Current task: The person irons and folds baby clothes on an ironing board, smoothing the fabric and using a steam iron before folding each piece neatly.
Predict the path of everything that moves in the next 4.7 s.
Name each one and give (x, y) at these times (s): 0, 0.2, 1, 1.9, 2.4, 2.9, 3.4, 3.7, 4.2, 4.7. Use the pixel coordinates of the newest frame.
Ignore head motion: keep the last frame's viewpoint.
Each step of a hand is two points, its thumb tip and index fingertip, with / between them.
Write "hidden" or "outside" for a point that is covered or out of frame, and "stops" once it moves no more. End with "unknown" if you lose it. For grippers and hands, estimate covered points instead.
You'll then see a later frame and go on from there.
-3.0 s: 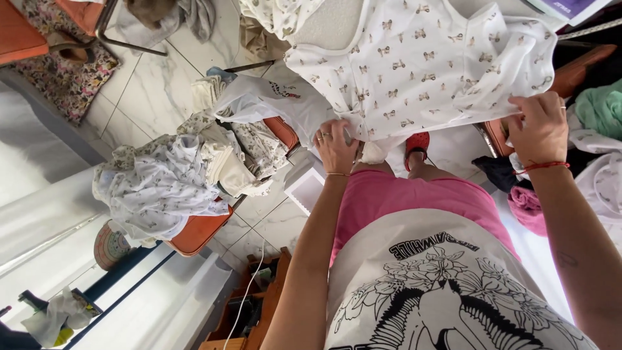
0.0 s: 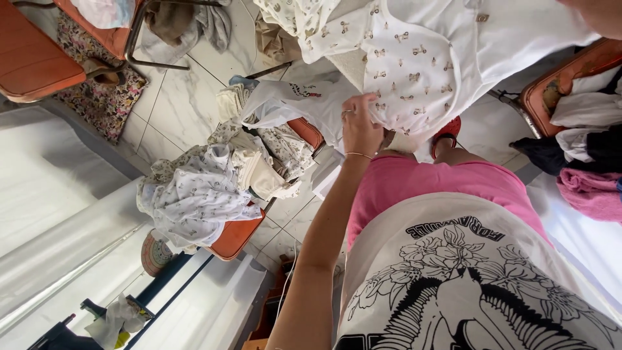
white bow-print baby bodysuit: (418, 68) (415, 65) (414, 64) outside outside hidden hidden hidden hidden hidden
white printed long-sleeve baby wrap top: hidden hidden hidden hidden hidden hidden (184, 202) (186, 203) (354, 142) (478, 57)
left hand: (376, 125)/(376, 101) (375, 121)/(368, 106) (373, 110)/(373, 117) outside (585, 167)/(573, 158) (303, 183)/(300, 180) (194, 206)/(184, 211) (221, 206)/(220, 212) (294, 207)/(253, 176) (416, 122)/(399, 113)

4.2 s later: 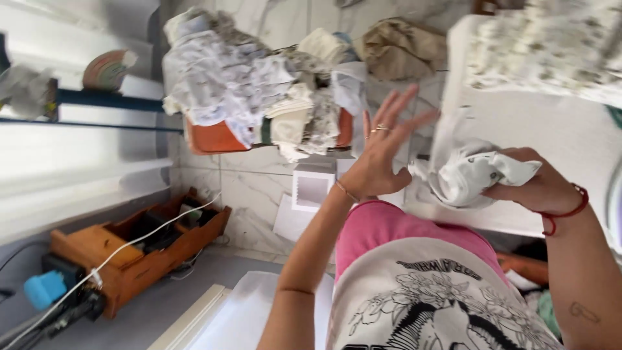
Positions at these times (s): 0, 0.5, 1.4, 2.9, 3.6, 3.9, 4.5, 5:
white printed long-sleeve baby wrap top: (476, 175) (615, 208) (575, 223) (534, 147) (568, 145) (614, 127) (562, 130) (553, 132)
purple and white steam iron: outside outside outside outside (546, 176) (561, 154) (539, 167) (533, 180)
left hand: (401, 172)/(423, 122) (560, 207)/(560, 191) (521, 236)/(531, 224) (514, 213)/(513, 206) (606, 125)/(615, 125) outside/(614, 98) (502, 110)/(492, 105) (501, 103)/(482, 109)
right hand: (482, 189)/(473, 164) outside (618, 246)/(609, 227) outside (561, 175)/(591, 162) (575, 153)/(600, 137) (545, 173)/(555, 146) (540, 190)/(547, 162)

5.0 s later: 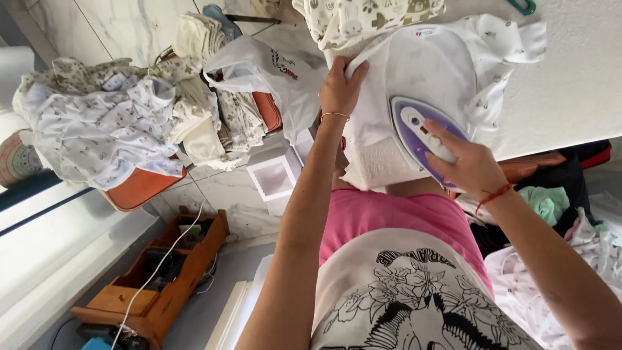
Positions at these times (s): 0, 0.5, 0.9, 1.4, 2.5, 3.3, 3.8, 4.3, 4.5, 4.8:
white printed long-sleeve baby wrap top: (432, 76) (438, 85) (445, 97) (453, 92) (487, 79) (497, 99) (560, 116) (471, 101) (467, 93) (476, 94)
purple and white steam iron: (430, 138) (423, 130) (445, 102) (411, 125) (409, 94) (593, 138) (610, 102) stops
left hand: (364, 65)/(353, 75) (367, 67)/(354, 73) (364, 114)/(360, 110) (362, 107)/(350, 100) (362, 88)/(350, 88) (511, 98)/(534, 88) (427, 141)/(447, 139) (417, 106)/(405, 94) (418, 97)/(407, 97) (416, 111)/(404, 110)
right hand: (430, 157)/(430, 121) (426, 144)/(428, 108) (444, 121)/(454, 83) (408, 133)/(416, 96) (417, 102)/(435, 63) outside (610, 70)/(618, 59) (552, 51)/(561, 48) (463, 131)/(464, 118) (471, 141)/(472, 134)

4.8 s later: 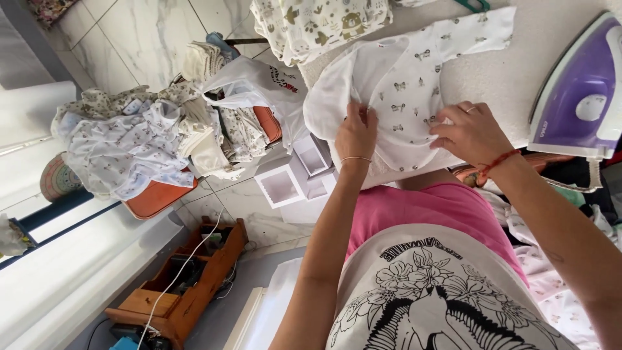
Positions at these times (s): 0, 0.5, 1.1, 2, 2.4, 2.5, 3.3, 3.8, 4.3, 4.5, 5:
white printed long-sleeve baby wrap top: (394, 92) (395, 97) (373, 72) (373, 72) (373, 72) (373, 72) (345, 75) (340, 91) (352, 96) (358, 98) (377, 91)
purple and white steam iron: (581, 92) (584, 88) (463, 120) (414, 128) (423, 129) (425, 127) (397, 74) (388, 111) (418, 118) (412, 116) (506, 115)
left hand: (373, 112)/(364, 112) (405, 78)/(400, 78) (411, 81)/(401, 75) (377, 80)/(366, 73) (439, 31)/(443, 16) (438, 24)/(442, 21) (342, 103)/(341, 101) (328, 116)/(328, 115) (327, 122)/(328, 119) (333, 127)/(334, 124) (375, 116)/(376, 112)
right hand: (434, 137)/(434, 130) (594, 94)/(604, 100) (456, 137)/(484, 90) (408, 131)/(424, 101) (422, 134)/(443, 104) (420, 133)/(437, 100) (387, 84)/(410, 52) (376, 110)/(390, 75) (405, 128)/(401, 100) (408, 138)/(395, 110) (504, 120)/(494, 85)

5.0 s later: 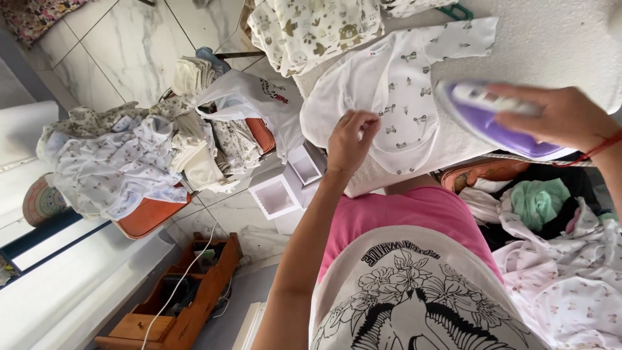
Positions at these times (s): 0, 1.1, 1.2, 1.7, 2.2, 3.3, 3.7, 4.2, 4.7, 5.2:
white printed long-sleeve baby wrap top: (384, 97) (382, 95) (378, 97) (369, 105) (380, 106) (391, 86) (412, 89) (397, 99) (397, 96) (401, 100)
purple and white steam iron: (501, 117) (528, 67) (544, 78) (536, 79) (536, 79) (536, 79) (536, 79) (536, 79) (536, 79) (546, 83)
left hand: (378, 122)/(378, 118) (312, 111)/(296, 102) (306, 122)/(291, 117) (305, 129)/(299, 129) (350, 103)/(343, 104) (419, 143)/(401, 106) (384, 90)/(394, 80) (339, 124)/(320, 125) (360, 152)/(363, 151) (359, 76)/(339, 63)
right hand: (500, 121)/(489, 89) (531, 59)/(542, 27) (553, 67)/(563, 39) (373, 111)/(391, 104) (462, 58)/(468, 58) (410, 86)/(406, 99) (411, 95)/(417, 93) (420, 95)/(426, 92) (404, 143)/(398, 103) (558, 76)/(557, 96)

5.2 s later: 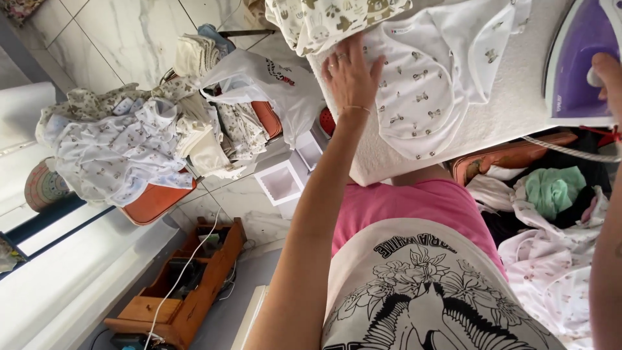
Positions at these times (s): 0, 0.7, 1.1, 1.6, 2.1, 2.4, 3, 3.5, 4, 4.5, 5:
white printed long-sleeve baby wrap top: (428, 83) (426, 62) (432, 58) (424, 63) (426, 67) (424, 76) (428, 68) (427, 75) (421, 80) (445, 79) (442, 83)
purple and white steam iron: (585, 66) (386, 76) (381, 75) (384, 98) (403, 89) (404, 82) (413, 94) (421, 99) (518, 104) outside outside
left hand: (383, 56)/(362, 41) (339, 54)/(337, 63) (336, 50)/(332, 56) (338, 50)/(334, 59) (340, 52)/(334, 59) (341, 52)/(336, 59) (340, 51)/(334, 58) (343, 52)/(338, 60) (365, 63)/(358, 57) (440, 58)/(437, 58) (444, 52)/(445, 54)
right hand: (598, 59)/(595, 81) (383, 78)/(390, 48) (379, 75)/(388, 45) (384, 99)/(397, 69) (402, 92)/(409, 63) (400, 94)/(395, 63) (405, 105)/(410, 73) (415, 104)/(422, 72) (521, 108)/(537, 82) (582, 57)/outside (458, 57)/(464, 50)

